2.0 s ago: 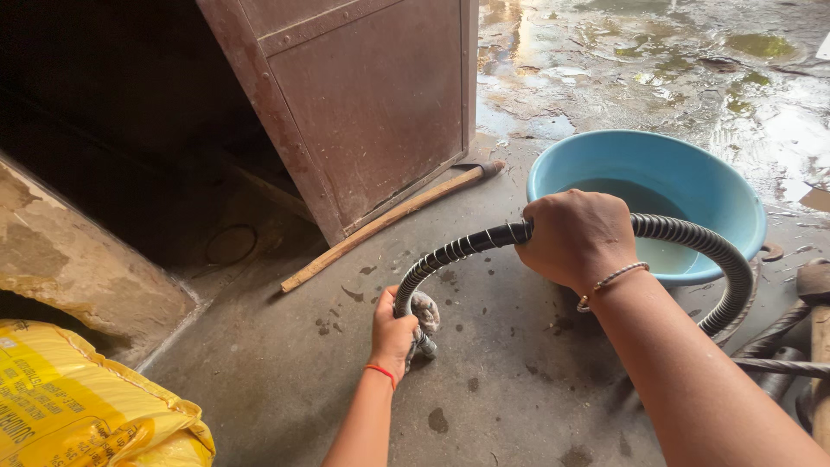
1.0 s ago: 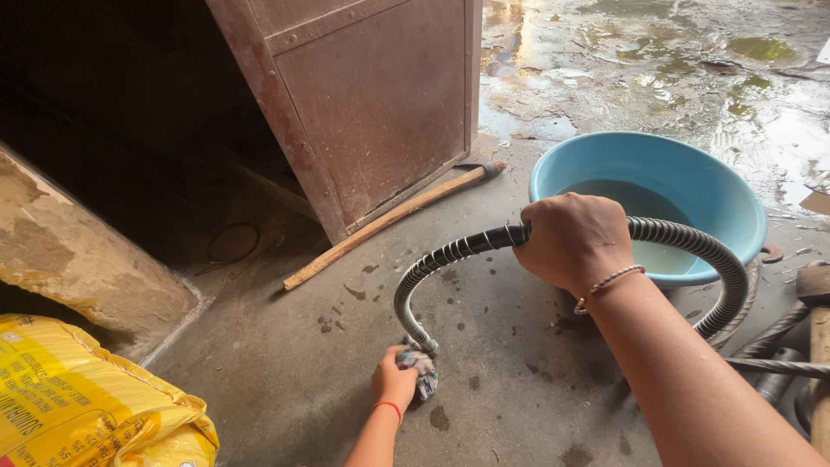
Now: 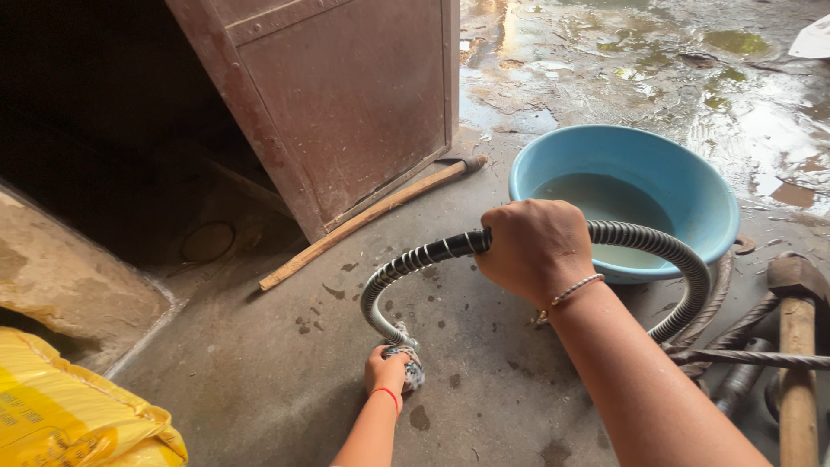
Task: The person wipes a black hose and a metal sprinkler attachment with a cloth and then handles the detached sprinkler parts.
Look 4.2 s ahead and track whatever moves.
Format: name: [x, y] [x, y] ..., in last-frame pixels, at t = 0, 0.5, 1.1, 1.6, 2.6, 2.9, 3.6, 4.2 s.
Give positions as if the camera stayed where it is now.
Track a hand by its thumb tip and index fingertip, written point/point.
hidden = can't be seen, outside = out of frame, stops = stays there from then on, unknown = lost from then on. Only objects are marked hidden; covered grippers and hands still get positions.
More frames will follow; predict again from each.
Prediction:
black corrugated hose: [597, 232] [600, 227] [605, 230] [603, 227] [618, 220] [618, 222] [613, 229] [614, 231]
grey wet cloth: [407, 365] [398, 346] [369, 251] [431, 233] [352, 262] [409, 242] [409, 245] [387, 264]
left hand: [407, 356]/[400, 350] [389, 340]/[383, 319] [359, 260]/[364, 243] [446, 235]/[431, 224] [358, 265]/[348, 241] [408, 240]/[416, 245] [401, 231]/[418, 253] [393, 268]/[390, 256]
right hand: [495, 245]/[502, 253] [495, 238]/[501, 241] [498, 237]/[506, 244] [493, 238]/[505, 242] [504, 234]/[512, 228] [502, 236]/[512, 232] [505, 244]/[513, 243] [510, 240]/[515, 242]

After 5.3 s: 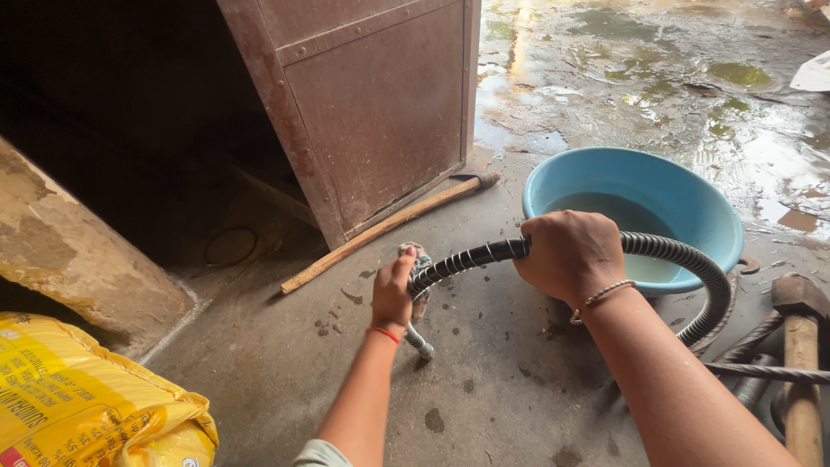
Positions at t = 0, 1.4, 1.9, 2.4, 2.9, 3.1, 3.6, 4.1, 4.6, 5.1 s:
black corrugated hose: [629, 243] [630, 243] [630, 246] [640, 249] [646, 247] [641, 246] [630, 246] stops
grey wet cloth: [418, 272] [413, 289] [412, 299] [415, 300] [419, 304] [413, 304] [412, 330] [424, 371] [373, 298] [451, 258]
left hand: [408, 251]/[423, 274] [416, 286]/[412, 275] [433, 300]/[426, 288] [426, 301]/[423, 290] [432, 307]/[429, 296] [418, 295]/[413, 290] [417, 325]/[410, 312] [421, 378]/[420, 357] [387, 299]/[390, 288] [451, 262]/[450, 244]

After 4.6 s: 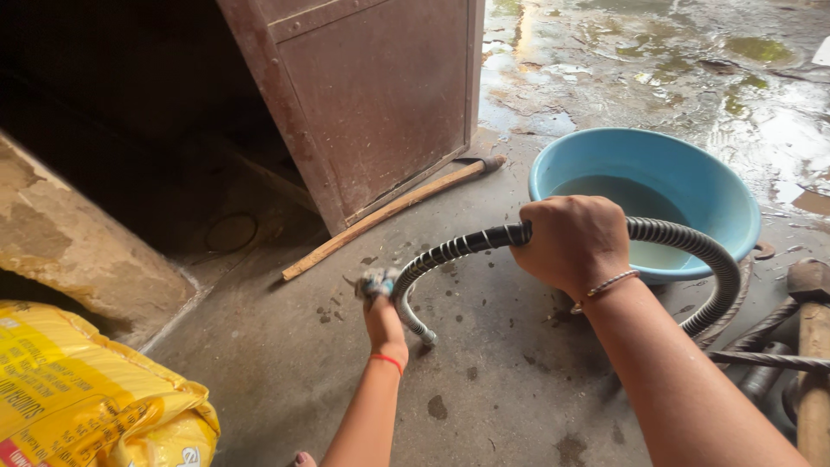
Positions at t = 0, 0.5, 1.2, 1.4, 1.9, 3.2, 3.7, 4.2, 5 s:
black corrugated hose: [635, 228] [637, 228] [647, 233] [645, 234] [642, 236] [639, 231] [639, 233] [644, 232] [652, 233]
grey wet cloth: [375, 284] [454, 244] [393, 306] [410, 350] [421, 341] [422, 342] [390, 307] [471, 237] [442, 259]
left hand: [389, 285]/[392, 275] [454, 248]/[453, 229] [398, 311]/[400, 307] [408, 351]/[408, 337] [418, 338]/[426, 325] [421, 342]/[428, 327] [374, 295]/[389, 287] [476, 239]/[473, 219] [450, 266]/[438, 243]
right hand: [521, 231]/[533, 237] [522, 227]/[528, 233] [535, 237]/[545, 243] [532, 241]/[541, 243] [526, 244]/[539, 248] [524, 243]/[536, 243] [527, 241]/[537, 245] [527, 234]/[539, 239] [544, 243]/[551, 249]

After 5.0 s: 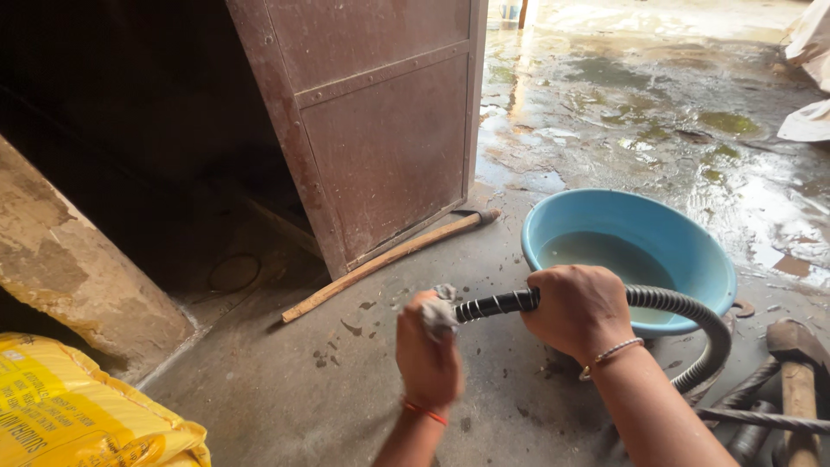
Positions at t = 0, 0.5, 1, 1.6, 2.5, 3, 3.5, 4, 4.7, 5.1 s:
black corrugated hose: [634, 296] [641, 298] [640, 298] [644, 302] [636, 302] [629, 303] [632, 304] [622, 308] [635, 301] [611, 320]
grey wet cloth: [440, 313] [470, 305] [475, 312] [480, 323] [493, 296] [478, 286] [521, 293] [497, 340] [520, 292] [478, 347]
left hand: [447, 319]/[436, 296] [489, 331]/[480, 318] [482, 316]/[467, 288] [486, 275]/[485, 304] [496, 295]/[496, 286] [480, 282]/[478, 284] [522, 294]/[515, 282] [497, 275]/[495, 285] [529, 288]/[520, 274] [491, 282]/[484, 305]
right hand: [536, 300]/[542, 307] [528, 308]/[541, 308] [540, 305]/[544, 307] [541, 307]/[550, 312] [535, 307]/[544, 311] [529, 308]/[535, 313] [522, 300]/[536, 308] [529, 312]/[527, 317] [526, 294]/[539, 307] [510, 322]/[516, 331]

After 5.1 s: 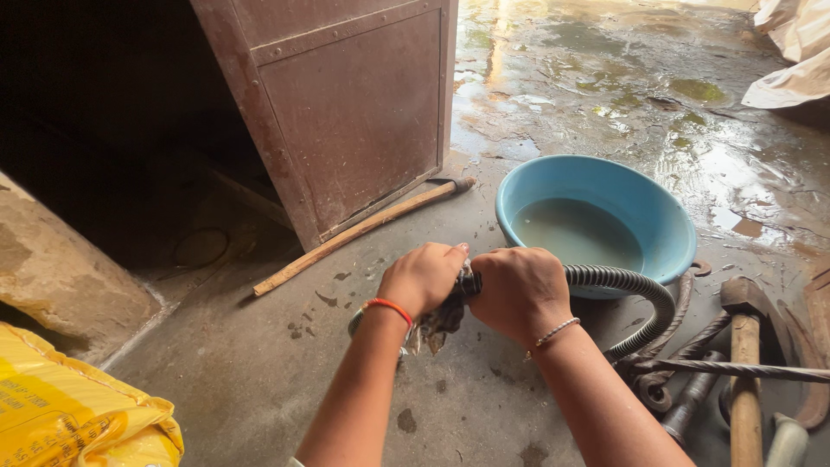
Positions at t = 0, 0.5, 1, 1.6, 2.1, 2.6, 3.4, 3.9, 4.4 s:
black corrugated hose: [575, 275] [599, 254] [590, 265] [590, 262] [595, 261] [593, 263] [610, 255] [590, 251] [604, 256]
grey wet cloth: [447, 306] [500, 252] [487, 238] [490, 250] [494, 239] [480, 247] [532, 214] [484, 232] [502, 240]
left hand: [460, 243]/[454, 266] [501, 267]/[498, 234] [481, 235]/[478, 243] [492, 269]/[492, 244] [493, 244]/[487, 237] [473, 223]/[468, 227] [475, 244]/[473, 249] [485, 247]/[482, 251] [492, 260]/[496, 254]
right hand: [478, 280]/[484, 289] [506, 264]/[512, 259] [491, 260]/[500, 273] [503, 272]/[502, 267] [499, 271]/[505, 267] [476, 274]/[485, 251] [562, 184]/[539, 181] [493, 218]/[504, 229] [509, 245]/[506, 226]

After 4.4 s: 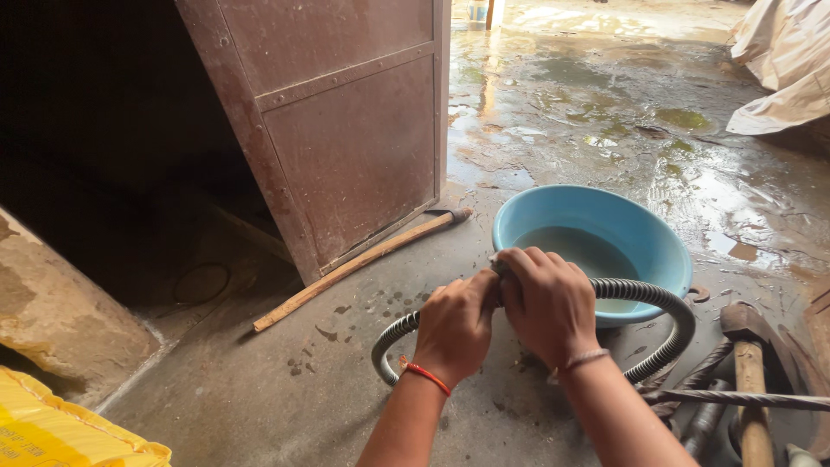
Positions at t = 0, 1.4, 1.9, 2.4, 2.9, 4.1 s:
black corrugated hose: [600, 288] [605, 287] [621, 274] [631, 284] [557, 284] [559, 287]
grey wet cloth: [501, 274] [511, 293] [528, 292] [527, 302] [593, 267] [606, 274]
left hand: [492, 294]/[495, 288] [502, 287]/[496, 289] [513, 287]/[507, 292] [506, 288]/[500, 293] [501, 280]/[499, 288] [494, 283]/[492, 293]
right hand: [508, 278]/[503, 260] [522, 297]/[508, 272] [536, 299]/[532, 276] [529, 326]/[517, 277] [573, 280]/[596, 246] [593, 283]/[627, 251]

